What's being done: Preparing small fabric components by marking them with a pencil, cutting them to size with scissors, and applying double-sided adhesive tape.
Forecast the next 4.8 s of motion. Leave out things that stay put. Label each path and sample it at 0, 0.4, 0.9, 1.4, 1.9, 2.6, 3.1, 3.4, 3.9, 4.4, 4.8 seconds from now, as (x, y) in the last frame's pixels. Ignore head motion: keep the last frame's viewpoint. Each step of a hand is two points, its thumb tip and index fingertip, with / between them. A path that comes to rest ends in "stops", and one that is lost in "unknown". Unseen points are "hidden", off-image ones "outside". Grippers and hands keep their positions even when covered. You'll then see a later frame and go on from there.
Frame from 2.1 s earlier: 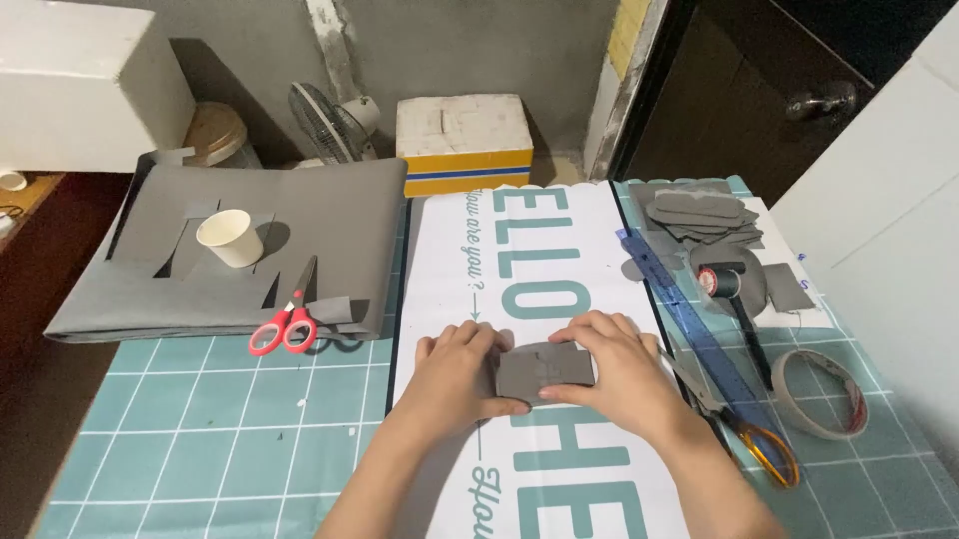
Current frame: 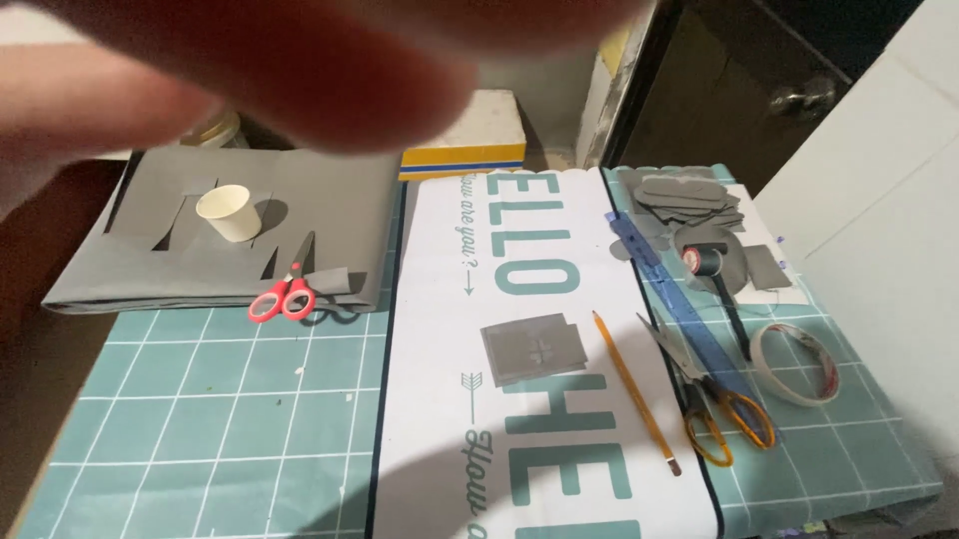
plain gray fabric rectangle: (524, 344) (524, 344) (531, 336) (544, 314) (541, 280) (543, 280) (540, 289) (532, 290) (512, 300) (485, 314) (485, 314)
notched gray fabric piece with flower: (538, 352) (538, 352) (545, 352) (545, 327) (544, 290) (547, 294) (545, 302) (540, 303) (637, 318) (569, 402) (569, 388)

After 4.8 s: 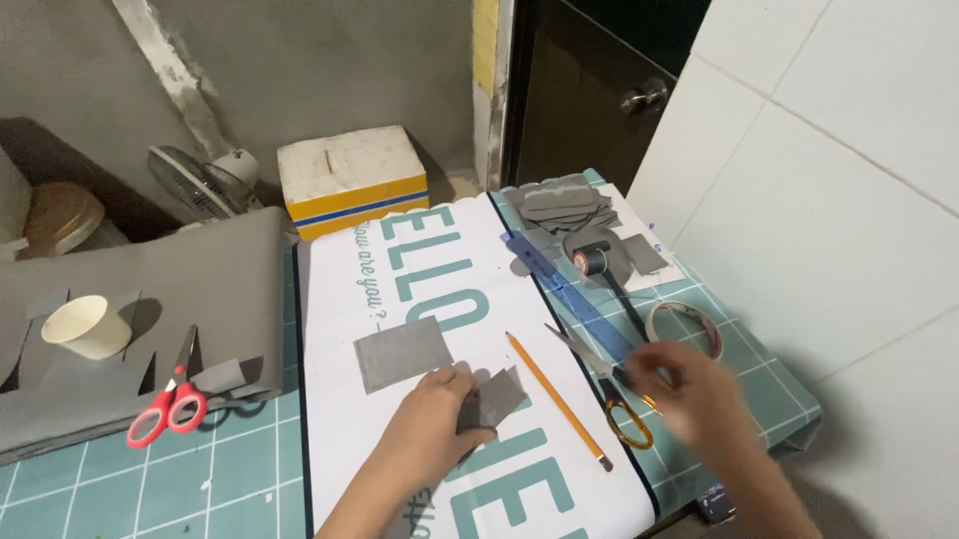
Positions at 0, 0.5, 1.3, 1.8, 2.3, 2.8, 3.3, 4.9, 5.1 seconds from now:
notched gray fabric piece with flower: (489, 400) (444, 368) (448, 377) (438, 382) stops
sewing needle with thread: hidden hidden hidden hidden (312, 447) (414, 485) (409, 493) stops
left hand: (492, 438)/(482, 389) (440, 371)/(433, 375) (456, 415)/(414, 369) outside/(151, 520) (288, 497)/(255, 444) (81, 340)/(22, 304) (59, 346)/(6, 307) outside/(103, 528) (278, 516)/(291, 461)
right hand: (629, 371)/(628, 363) (516, 378)/(510, 353) (499, 423)/(499, 391) (305, 538)/(276, 488) (323, 459)/(310, 456) (425, 494)/(415, 498) (421, 499)/(413, 503) (424, 504)/(414, 505) (428, 492)/(418, 497)

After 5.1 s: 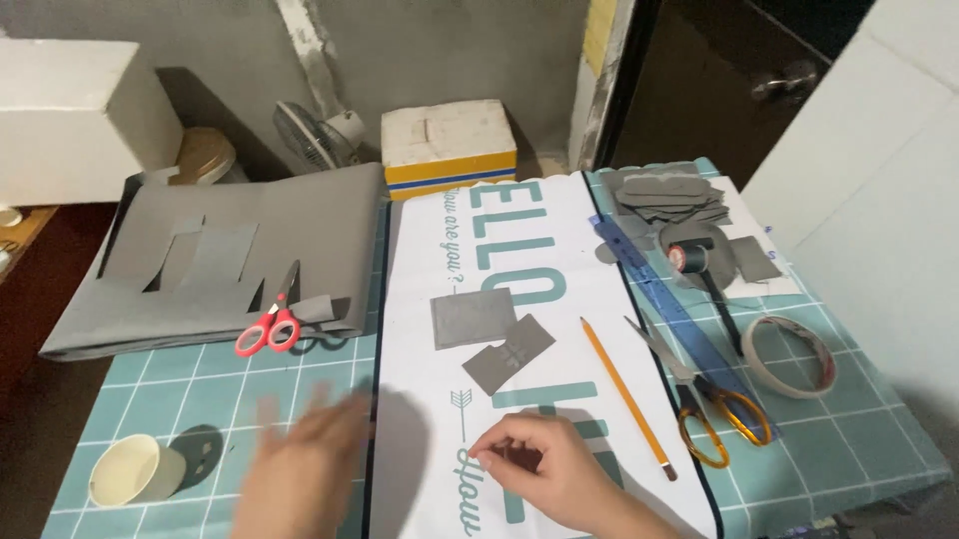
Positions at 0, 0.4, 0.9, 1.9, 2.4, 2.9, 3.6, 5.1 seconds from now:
notched gray fabric piece with flower: (508, 353) (526, 339) (534, 348) (558, 330) (560, 329) (554, 328) stops
sewing needle with thread: (469, 454) (569, 374) hidden hidden hidden hidden hidden hidden
left hand: (346, 443)/(363, 398) (535, 363)/(505, 316) (543, 375)/(548, 337) (550, 334)/(551, 325) (550, 330)/(551, 319) (550, 335)/(549, 323) (542, 333)/(544, 320) (539, 329)/(536, 318)
right hand: (482, 454)/(473, 457) (579, 381)/(568, 380) (600, 367)/(596, 339) (846, 256)/(846, 253) unknown

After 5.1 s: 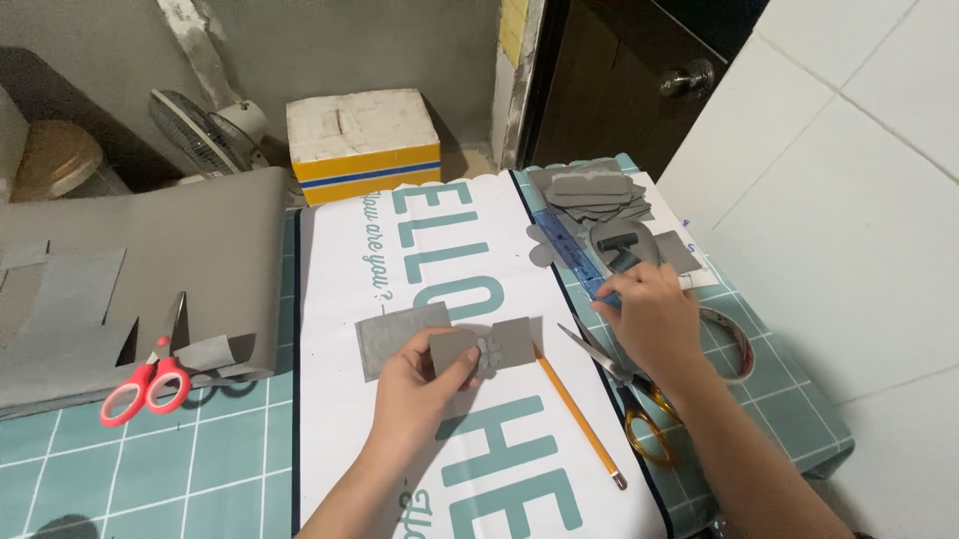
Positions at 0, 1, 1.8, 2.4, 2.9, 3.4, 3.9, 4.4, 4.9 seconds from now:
notched gray fabric piece with flower: (484, 350) (485, 373) (471, 376) stops
left hand: (473, 354)/(470, 340) (466, 366)/(464, 341) (473, 359)/(485, 339) (511, 391)/(504, 417) (495, 382)/(487, 410) (491, 382)/(485, 405) (532, 416)/(536, 435) (525, 406)/(536, 417) (529, 410)/(541, 406)
right hand: (592, 309)/(604, 296) (710, 323)/(708, 314) (653, 308)/(650, 307) (554, 412)/(551, 420) (563, 408)/(550, 401) (555, 421)/(550, 426) (547, 433)/(548, 428) (559, 416)/(559, 411) (553, 421)/(555, 418)

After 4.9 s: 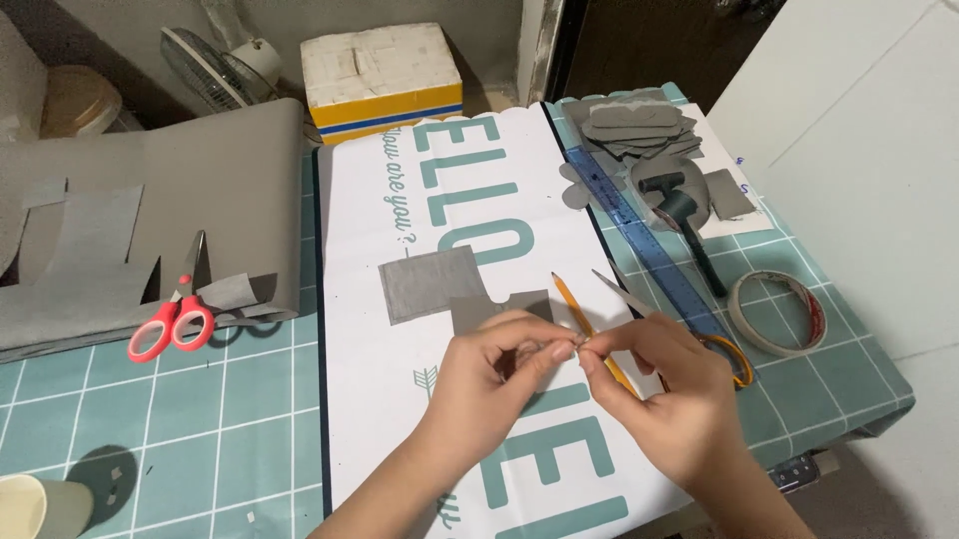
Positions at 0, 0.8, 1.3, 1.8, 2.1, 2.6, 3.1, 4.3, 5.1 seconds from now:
left hand: (569, 346)/(581, 342) (580, 366)/(581, 364) (581, 361)/(573, 366) (578, 361)/(575, 356) (577, 367)/(582, 363) (575, 362)/(576, 360) (575, 358)/(576, 354) (574, 368)/(580, 362) (574, 353)/(582, 352)
right hand: (592, 359)/(595, 356) (610, 359)/(592, 352) (596, 366)/(601, 364) (593, 372)/(600, 368) (595, 377)/(603, 374) (594, 378)/(601, 375) (618, 348)/(626, 362) (605, 369)/(604, 368) (603, 374)/(606, 373)

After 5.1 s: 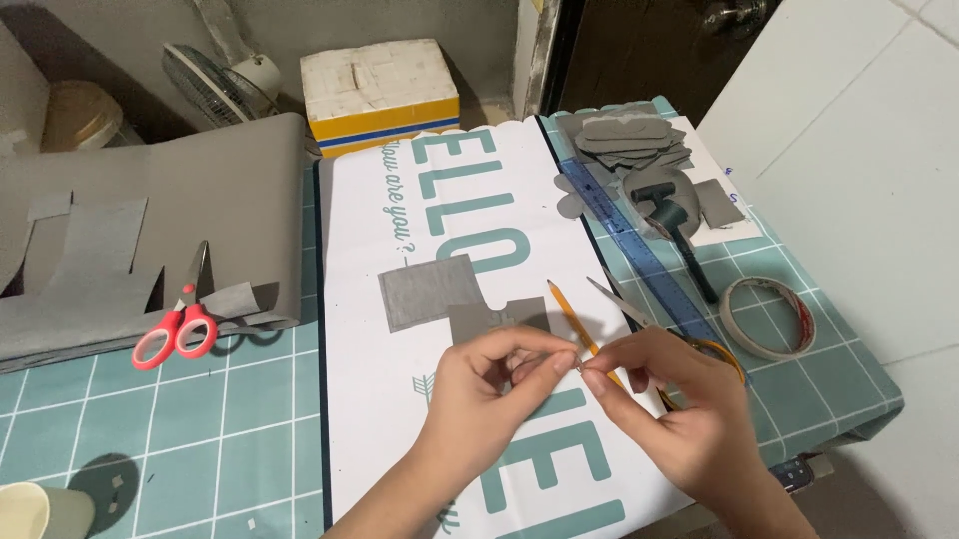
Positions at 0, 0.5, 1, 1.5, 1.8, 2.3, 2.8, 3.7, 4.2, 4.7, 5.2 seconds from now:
sewing needle with thread: (580, 364) (584, 367) (585, 365) (576, 363) (574, 359) (577, 353) (588, 381) (590, 375) (592, 370) (589, 376) (596, 381)
left hand: (569, 359)/(576, 358) (576, 370)/(583, 358) (574, 370)/(580, 360) (556, 350)/(564, 347) (554, 347)/(562, 342) (552, 344)/(560, 333) (581, 380)/(580, 381) (571, 382)/(593, 377) (585, 379)/(592, 376) stops
right hand: (596, 379)/(600, 378) (602, 371)/(598, 364) (600, 372)/(597, 373) (603, 378)/(594, 402) (603, 376)/(591, 402) (607, 373)/(600, 385) (604, 379)/(600, 388) (602, 379)/(616, 396) (608, 377)/(594, 369) (600, 383)/(603, 381) (611, 376)/(602, 369)

